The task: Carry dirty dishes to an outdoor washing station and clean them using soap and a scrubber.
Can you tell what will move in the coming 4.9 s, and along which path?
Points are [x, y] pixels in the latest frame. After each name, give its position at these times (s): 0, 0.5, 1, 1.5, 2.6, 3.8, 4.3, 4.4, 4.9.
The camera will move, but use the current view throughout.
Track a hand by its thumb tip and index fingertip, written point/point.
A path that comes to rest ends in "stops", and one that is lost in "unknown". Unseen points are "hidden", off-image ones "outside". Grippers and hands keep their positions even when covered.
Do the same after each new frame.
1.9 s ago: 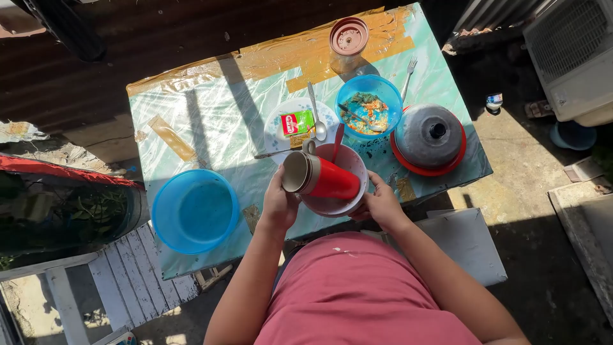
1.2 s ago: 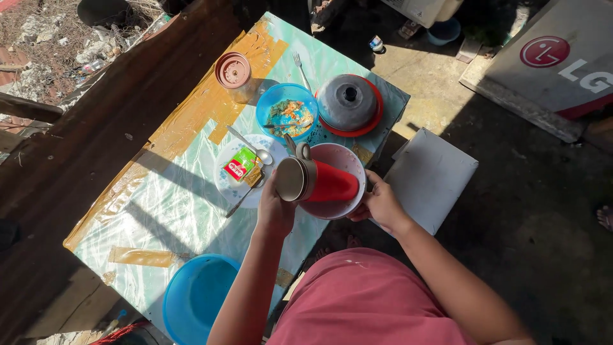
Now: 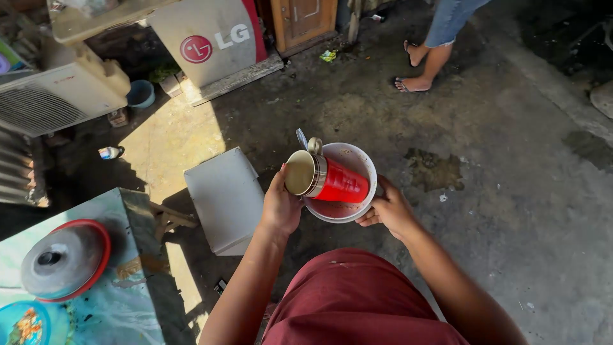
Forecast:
white bowl with spoon: [339, 183] [436, 167] [493, 138] [539, 82] outside outside outside outside outside
red plastic cup: [344, 184] [442, 168] [497, 139] [543, 83] outside outside outside outside outside
beige mug: [305, 172] [407, 146] [471, 112] [519, 60] outside outside outside outside outside
left hand: [283, 167]/[304, 162] [392, 133]/[409, 137] [461, 95]/[472, 103] [510, 42]/[521, 53] outside outside outside outside outside
right hand: [369, 196]/[367, 173] [461, 186]/[463, 172] [514, 155]/[514, 153] [557, 99]/[560, 98] outside outside outside outside outside

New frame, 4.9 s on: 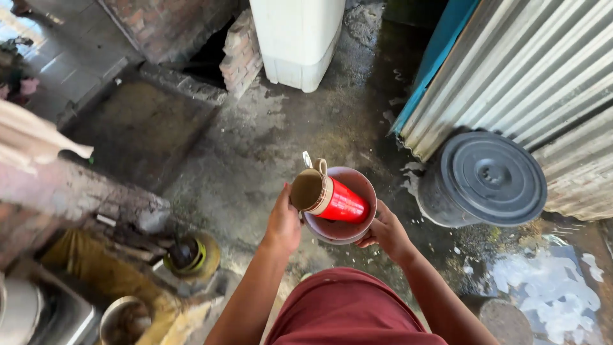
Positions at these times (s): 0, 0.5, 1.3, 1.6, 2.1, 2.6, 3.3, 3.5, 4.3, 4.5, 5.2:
white bowl with spoon: [339, 206] [341, 101] outside outside outside outside outside outside outside outside outside
red plastic cup: [345, 202] [346, 97] outside outside outside outside outside outside outside outside outside
beige mug: [310, 191] [319, 87] outside outside outside outside outside outside outside outside outside
left hand: [286, 186]/[304, 180] [300, 78]/[316, 82] outside outside outside outside outside outside outside outside outside
right hand: [364, 216]/[360, 200] [361, 105]/[359, 102] outside outside outside outside outside outside outside outside outside

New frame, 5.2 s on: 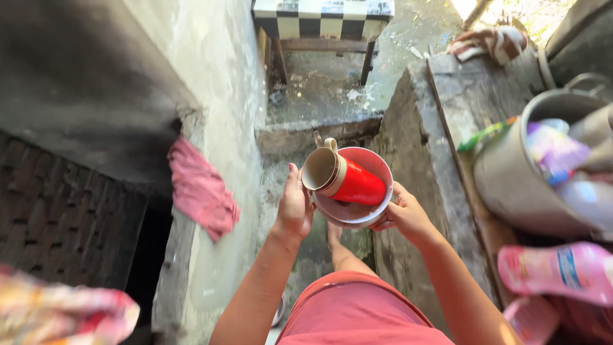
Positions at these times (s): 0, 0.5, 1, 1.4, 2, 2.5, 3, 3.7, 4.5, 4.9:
white bowl with spoon: [352, 188] [338, 53] outside outside outside outside outside outside outside outside
red plastic cup: [361, 184] [344, 50] outside outside outside outside outside outside outside outside
beige mug: [323, 170] [311, 27] outside outside outside outside outside outside outside outside
left hand: [290, 167]/[319, 160] [281, 30]/[307, 31] outside outside outside outside outside outside outside outside
right hand: [380, 196]/[375, 182] [363, 61]/[359, 56] outside outside outside outside outside outside outside outside

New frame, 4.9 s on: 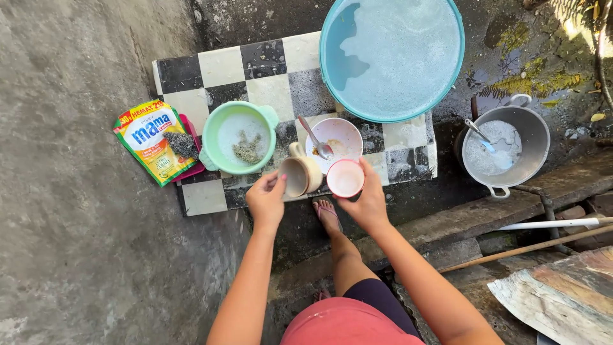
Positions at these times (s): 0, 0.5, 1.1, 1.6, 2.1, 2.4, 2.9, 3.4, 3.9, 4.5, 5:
red plastic cup: [346, 178] [310, 198] [408, 184] [420, 157] [419, 159] [419, 159] [419, 159] hidden hidden hidden hidden
beige mug: [298, 175] [283, 178] [371, 184] [386, 153] [387, 155] [387, 155] [387, 155] hidden hidden hidden hidden
left hand: [283, 176]/[280, 171] [274, 181]/[269, 180] [360, 186]/[356, 183] [373, 159]/[369, 158] [352, 180]/[353, 175] [277, 217]/[278, 205] outside outside outside outside outside
right hand: [335, 196]/[362, 159] [305, 211]/[320, 182] [394, 190]/[431, 174] [402, 167]/[442, 149] [398, 188]/[437, 166] [344, 214]/[361, 179] outside/[228, 312] outside outside outside outside

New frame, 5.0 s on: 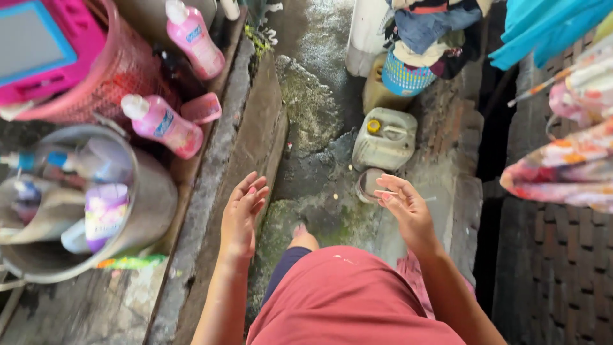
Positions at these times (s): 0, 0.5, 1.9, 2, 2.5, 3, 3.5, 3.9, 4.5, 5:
left hand: [252, 192]/[254, 174] [253, 76]/[258, 72] outside outside outside outside outside outside outside outside
right hand: [388, 196]/[383, 178] [384, 81]/[382, 73] outside outside outside outside outside outside outside outside

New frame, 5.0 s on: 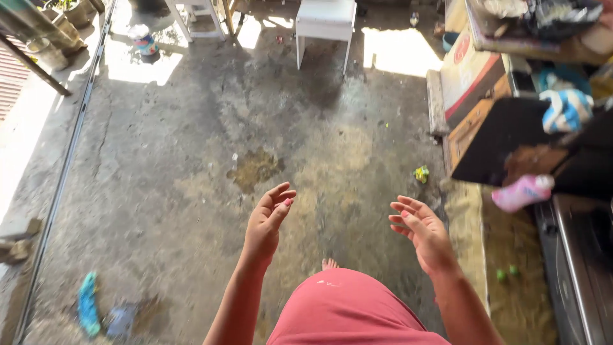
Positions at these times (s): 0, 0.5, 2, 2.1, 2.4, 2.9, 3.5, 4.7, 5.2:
left hand: [286, 202]/[288, 184] [259, 63]/[261, 57] outside outside outside outside outside outside outside
right hand: [406, 213]/[400, 199] [343, 55]/[339, 51] outside outside outside outside outside outside outside

